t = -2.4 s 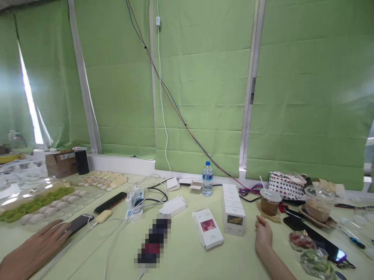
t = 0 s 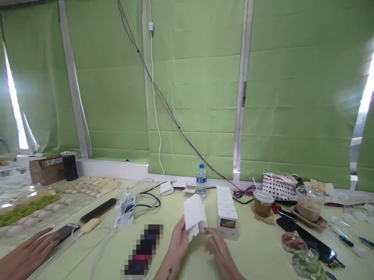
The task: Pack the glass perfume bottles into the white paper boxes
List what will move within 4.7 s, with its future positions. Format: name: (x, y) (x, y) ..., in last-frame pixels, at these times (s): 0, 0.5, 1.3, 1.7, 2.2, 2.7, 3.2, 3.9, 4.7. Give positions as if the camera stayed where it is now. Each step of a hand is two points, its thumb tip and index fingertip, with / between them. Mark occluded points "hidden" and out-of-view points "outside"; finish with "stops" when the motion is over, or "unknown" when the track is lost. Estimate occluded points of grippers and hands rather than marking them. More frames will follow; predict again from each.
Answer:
plain white cardboard box insert: (195, 215) (204, 225) (203, 228) (203, 227) (202, 228) (202, 227) (202, 229) (204, 228) (211, 242)
right hand: (210, 244)/(203, 231) (212, 241)/(210, 222) (211, 250)/(211, 224) (211, 249)/(210, 223) (207, 254)/(207, 225) (206, 254)/(207, 224) (207, 254)/(207, 225) (215, 245)/(210, 222) (222, 234)/(219, 234)

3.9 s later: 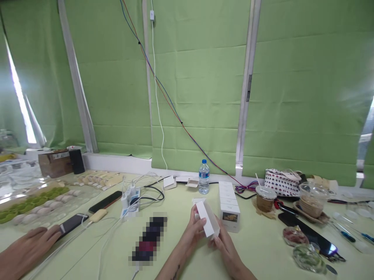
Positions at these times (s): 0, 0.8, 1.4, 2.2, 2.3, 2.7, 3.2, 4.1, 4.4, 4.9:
white paper box with pink flower print: (196, 203) (196, 203) (198, 208) (195, 210) (193, 211) (198, 213) (198, 213) (194, 215) (200, 211) (195, 205)
plain white cardboard box insert: (207, 219) (213, 232) (212, 236) (212, 235) (212, 237) (211, 239) (213, 236) (214, 236) (210, 235) (209, 246)
left hand: (206, 218)/(200, 204) (193, 210)/(190, 204) (199, 215)/(194, 201) (193, 217)/(188, 199) (193, 219)/(187, 199) (198, 220)/(193, 209) (197, 213)/(195, 207) (216, 256)/(218, 225) (204, 218)/(200, 203) (197, 212)/(193, 193)
right hand: (218, 235)/(213, 214) (224, 225)/(221, 225) (219, 228)/(219, 228) (220, 226)/(219, 225) (219, 227)/(218, 226) (218, 226)/(218, 230) (221, 223)/(220, 230) (223, 223)/(218, 225) (217, 228)/(219, 221) (220, 234)/(222, 238)

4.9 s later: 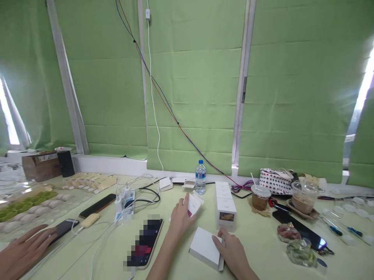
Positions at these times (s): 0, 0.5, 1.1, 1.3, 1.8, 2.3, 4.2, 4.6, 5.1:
white paper box with pink flower print: (192, 206) (194, 203) (228, 227) (226, 228) (225, 230) (224, 231) (221, 231) (222, 232) (215, 244)
plain white cardboard box insert: (206, 247) (199, 240) (189, 231) stops
left hand: (194, 213)/(190, 194) (197, 210)/(187, 190) (219, 244)/(220, 212) (218, 247)/(220, 212) (221, 250)/(221, 214) (224, 250)/(221, 212) unknown
right hand: (217, 235)/(219, 239) (210, 263)/(209, 255) (239, 229)/(236, 213) (236, 227)/(231, 210) (234, 235)/(228, 214) (235, 235)/(227, 214) (234, 238)/(224, 216) (227, 233)/(222, 217) (226, 235)/(220, 220)

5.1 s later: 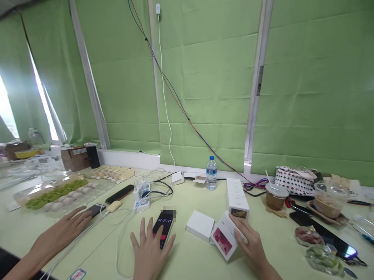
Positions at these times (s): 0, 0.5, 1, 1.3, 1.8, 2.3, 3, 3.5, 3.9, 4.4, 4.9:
white paper box with pink flower print: (226, 237) (226, 236) (226, 242) (226, 221) (220, 216) (228, 220) (229, 241) (229, 234) (232, 237) (235, 239) (238, 240)
left hand: (170, 235)/(162, 226) (172, 240)/(164, 230) (205, 219)/(221, 208) (214, 224)/(216, 205) (210, 213)/(221, 212) (210, 214)/(218, 206) (229, 244)/(226, 215) (239, 255)/(228, 217) (240, 256)/(226, 220) (232, 259)/(225, 220) (239, 260)/(228, 218)
right hand: (237, 230)/(230, 215) (237, 228)/(231, 214) (232, 223)/(226, 225) (235, 220)/(231, 218) (225, 230)/(223, 238) (240, 222)/(241, 206) (232, 223)/(227, 217) (237, 240)/(232, 231) (249, 244)/(244, 243) (249, 240)/(243, 227) (254, 236)/(245, 226)

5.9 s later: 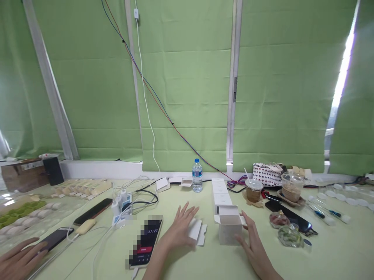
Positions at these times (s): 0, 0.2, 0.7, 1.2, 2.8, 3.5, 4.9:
white paper box with pink flower print: (230, 229) (230, 229) (230, 229) (230, 229) (230, 229) (225, 217) (227, 220)
plain white cardboard box insert: (195, 230) (194, 235) (196, 228) (195, 216) (190, 210) hidden (199, 223)
left hand: (197, 251)/(200, 210) (194, 257)/(197, 223) (198, 247)/(195, 221) (193, 221)/(191, 205) (194, 211)/(179, 194) unknown
right hand: (239, 232)/(242, 213) (248, 233)/(250, 217) (249, 251)/(240, 240) unknown

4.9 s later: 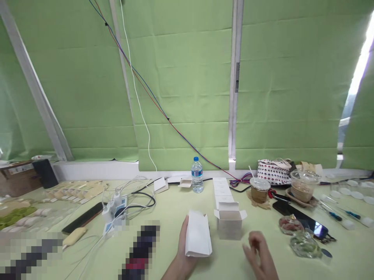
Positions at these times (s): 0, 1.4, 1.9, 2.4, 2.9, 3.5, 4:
plain white cardboard box insert: (198, 235) (191, 224) (171, 245) (171, 245) (189, 257) (220, 240) (223, 238)
pink glass perfume bottle: (290, 226) (290, 226) (282, 220) (268, 242) (273, 247) stops
left hand: (192, 215)/(205, 215) (194, 227)/(186, 214) (204, 236)/(207, 223) (202, 231)/(197, 215) (190, 261)/(193, 221) (203, 221)/(218, 231) (207, 230)/(220, 237)
right hand: (242, 245)/(241, 240) (264, 219)/(259, 215) (286, 215)/(287, 216) (273, 238)/(269, 236) (225, 257)/(220, 239) (234, 236)/(233, 224) (238, 239)/(233, 241)

